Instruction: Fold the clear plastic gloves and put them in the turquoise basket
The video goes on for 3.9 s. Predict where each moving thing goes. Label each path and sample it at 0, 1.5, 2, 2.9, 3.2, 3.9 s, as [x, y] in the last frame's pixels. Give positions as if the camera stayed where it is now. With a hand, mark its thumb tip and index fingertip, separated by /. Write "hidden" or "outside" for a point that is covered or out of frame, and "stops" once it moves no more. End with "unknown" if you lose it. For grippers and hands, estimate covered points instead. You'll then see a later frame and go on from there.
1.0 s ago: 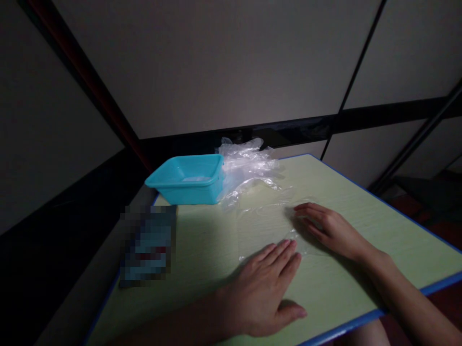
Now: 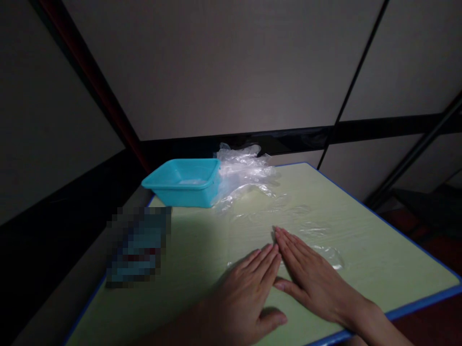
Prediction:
left hand: [284, 324]/[285, 260] [244, 231]/[255, 224] [246, 236]/[255, 234] [246, 235]/[257, 231] stops
right hand: [278, 286]/[274, 237] [288, 197]/[291, 200] [291, 198]/[293, 201] [285, 197]/[280, 202] [283, 195]/[274, 200] [290, 198]/[278, 206]

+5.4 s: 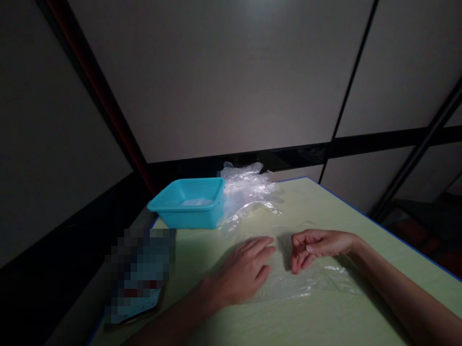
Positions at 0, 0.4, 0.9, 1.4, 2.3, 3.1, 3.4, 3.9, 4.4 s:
clear plastic glove: [287, 267] [288, 267] [288, 264] [284, 264] [284, 275] [287, 284] [288, 287] [288, 287] [288, 281]
left hand: [269, 271]/[279, 254] [277, 283]/[287, 254] [267, 268]/[279, 259] [273, 284]/[285, 272] outside/[311, 322] unknown
right hand: [308, 249]/[302, 255] [305, 221]/[302, 230] [304, 221]/[301, 231] [298, 226]/[290, 224] [289, 240]/[277, 234] [277, 264]/[258, 249] [294, 212]/[294, 224] [295, 209]/[296, 217] [293, 233]/[304, 262]

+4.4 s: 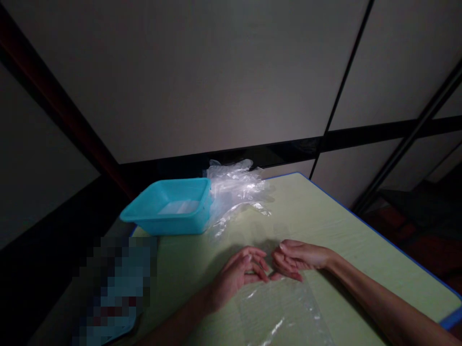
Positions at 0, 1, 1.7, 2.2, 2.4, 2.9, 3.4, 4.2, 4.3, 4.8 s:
clear plastic glove: [276, 294] [280, 327] [283, 320] [287, 318] [286, 315] [285, 306] [285, 274] [283, 300] [284, 300] [283, 287]
left hand: [251, 255]/[264, 258] [243, 250]/[256, 256] outside outside outside outside [271, 267]/[277, 276] outside outside [292, 313]/[302, 323]
right hand: [281, 244]/[293, 273] outside outside outside outside outside/[326, 345] [324, 275]/[302, 272] outside/[305, 301] outside/[301, 299] [330, 329]/[296, 284]

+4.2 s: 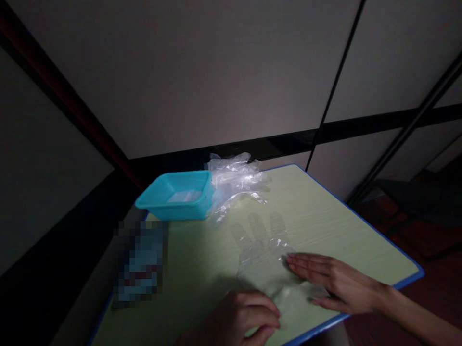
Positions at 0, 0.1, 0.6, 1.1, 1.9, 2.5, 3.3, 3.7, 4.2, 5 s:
clear plastic glove: [271, 269] [272, 270] [271, 259] [265, 239] [265, 234] [263, 235] [264, 238] stops
left hand: [274, 329]/[284, 336] [274, 329]/[285, 336] [273, 273]/[281, 280] [261, 212]/[259, 218] [244, 214]/[244, 210] [245, 251]/[240, 236] [244, 259]/[240, 235] [243, 264]/[242, 235] [236, 273]/[243, 242] [246, 287]/[262, 259]
right hand: [314, 303]/[288, 269] [311, 301]/[285, 267] [306, 288]/[282, 256] [287, 235]/[278, 236] [288, 237]/[287, 221] [289, 236]/[289, 227] [294, 238]/[292, 226] [297, 237]/[294, 226] [301, 235]/[299, 230] [295, 233]/[283, 221]

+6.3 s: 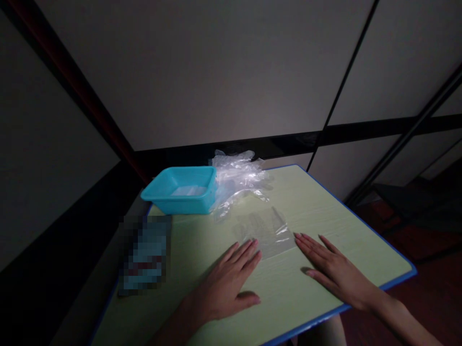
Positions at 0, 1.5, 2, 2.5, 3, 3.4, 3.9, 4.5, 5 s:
clear plastic glove: [264, 235] [268, 236] [270, 248] [265, 253] [264, 253] [266, 254] [269, 248] stops
left hand: [255, 302]/[265, 255] [248, 262]/[255, 259] [236, 233]/[238, 242] [250, 215]/[245, 223] [249, 208]/[252, 206] [222, 229]/[224, 233] [233, 232]/[236, 223] [260, 266]/[252, 227] [243, 250]/[250, 229]
right hand: [308, 271]/[296, 242] [297, 240]/[288, 240] [299, 234]/[299, 240] [287, 248]/[293, 251] [303, 234]/[300, 237] [266, 249]/[253, 222] [267, 243]/[263, 218] [267, 243]/[263, 218] [304, 261]/[294, 256]

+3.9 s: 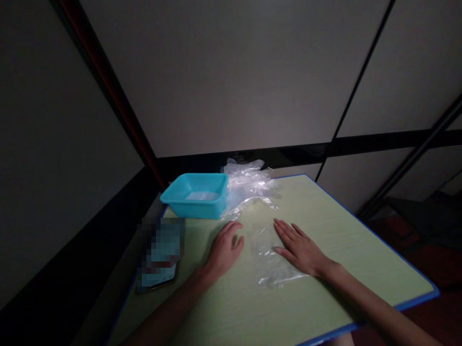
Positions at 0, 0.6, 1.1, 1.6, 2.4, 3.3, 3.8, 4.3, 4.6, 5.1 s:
clear plastic glove: [279, 256] [277, 253] [280, 253] [281, 253] [277, 253] [265, 231] [265, 232] [265, 235] stops
left hand: [244, 237]/[247, 228] [270, 273]/[262, 233] [254, 255]/[261, 235] [255, 251]/[260, 247] [249, 246]/[255, 246] [247, 239]/[243, 228] [248, 239]/[244, 229] [242, 234]/[242, 228] [242, 234]/[245, 232] [246, 234]/[248, 232]
right hand: [277, 250]/[273, 225] [277, 250]/[273, 225] [315, 271]/[305, 265] [319, 278]/[317, 280] [311, 267]/[296, 262] [284, 222]/[282, 217] [283, 222]/[279, 216] [281, 228]/[276, 214] [275, 243]/[271, 219] [284, 234]/[281, 213]

